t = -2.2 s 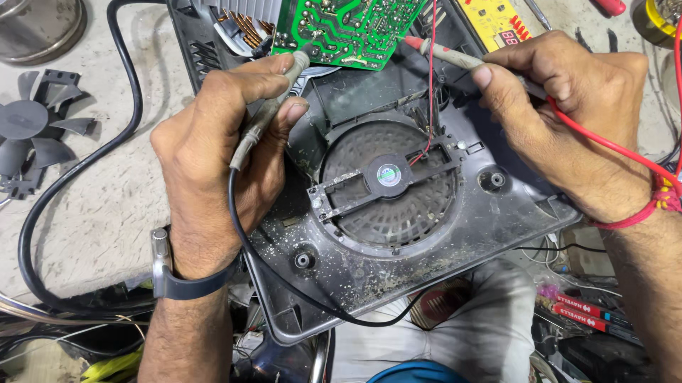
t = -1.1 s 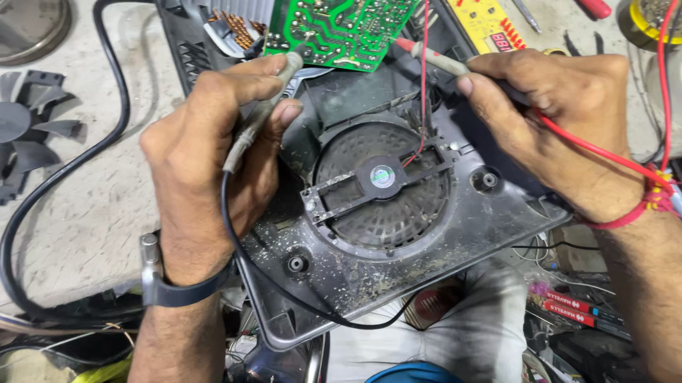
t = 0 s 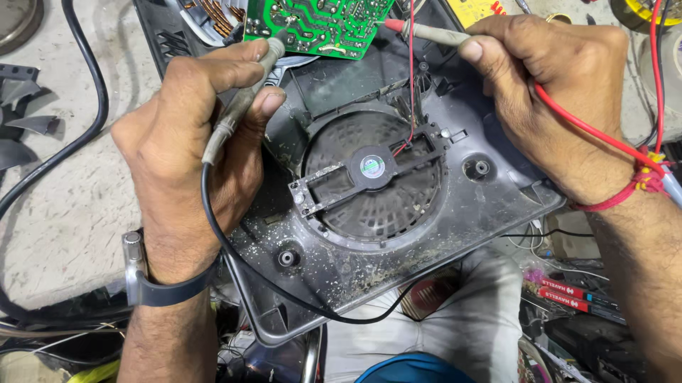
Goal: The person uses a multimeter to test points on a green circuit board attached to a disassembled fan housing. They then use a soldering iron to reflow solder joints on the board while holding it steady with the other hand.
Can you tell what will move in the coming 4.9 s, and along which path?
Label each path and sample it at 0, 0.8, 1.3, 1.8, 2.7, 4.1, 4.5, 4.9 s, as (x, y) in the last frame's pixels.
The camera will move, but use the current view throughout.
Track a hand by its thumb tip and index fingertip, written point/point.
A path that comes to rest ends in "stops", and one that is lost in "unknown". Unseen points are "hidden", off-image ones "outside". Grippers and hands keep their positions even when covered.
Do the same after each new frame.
right hand: (473, 44)/(478, 39) (485, 46)/(485, 46) (482, 49)/(483, 50) (482, 54)/(484, 56) (462, 50)/(480, 41) (460, 64)/(472, 48) stops

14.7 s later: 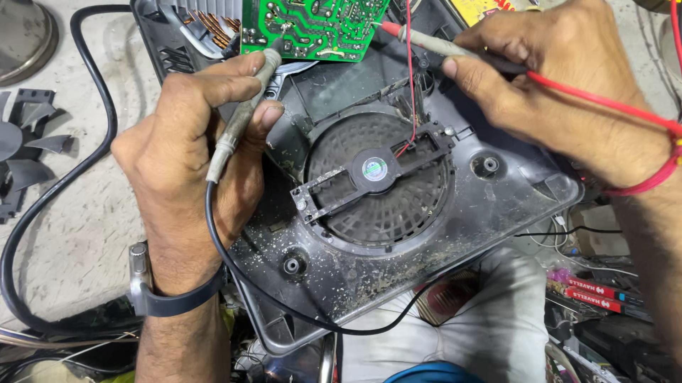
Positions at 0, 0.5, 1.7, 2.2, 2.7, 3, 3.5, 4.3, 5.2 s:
grey multimeter probe with black lead: (241, 117) (240, 123) (243, 120) (243, 132) (263, 145) (336, 116) (360, 81) (375, 71) (376, 60)
red-tipped multimeter probe with red lead: (452, 50) (444, 40) (458, 30) (457, 39) (458, 46) (460, 44) (457, 47) stops
left hand: (266, 99)/(240, 94) (265, 101)/(236, 93) (275, 97)/(245, 98) (273, 107)/(243, 105) (293, 124)/(274, 103) (329, 143)/(343, 114) (346, 126)/(361, 101) (343, 121)/(376, 90) (352, 116)/(380, 80)
right hand: (457, 68)/(466, 53) (450, 57)/(467, 40) (450, 44)/(462, 28) (453, 52)/(467, 42) (459, 50)/(468, 40) (463, 50)/(472, 42) (454, 54)/(468, 46) stops

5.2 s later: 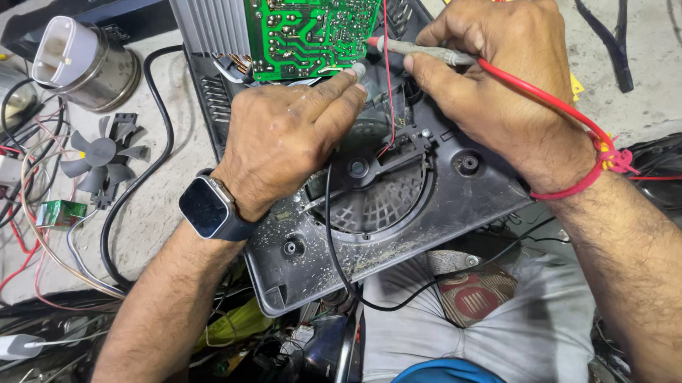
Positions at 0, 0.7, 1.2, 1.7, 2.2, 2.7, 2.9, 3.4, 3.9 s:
grey multimeter probe with black lead: (354, 73) (356, 70) (351, 68) (338, 73) (342, 70) (343, 71) (346, 70) (344, 65) (345, 64)
red-tipped multimeter probe with red lead: (421, 51) (427, 46) (426, 53) (421, 58) (415, 63) (406, 70) (404, 70) stops
left hand: (339, 121)/(357, 89) (340, 113)/(357, 87) (345, 91)/(349, 68) (359, 71)/(344, 54) (363, 68)/(347, 51) (362, 69)/(343, 54) (361, 69)/(341, 61) (358, 65)/(337, 57) (355, 64)/(338, 57)
right hand: (419, 61)/(433, 54) (422, 54)/(430, 42) (423, 62)/(432, 51) (419, 76)/(425, 53) (414, 91)/(421, 64) (413, 104)/(418, 77) (410, 106)/(416, 77) (407, 108)/(413, 81) (405, 111)/(415, 81)

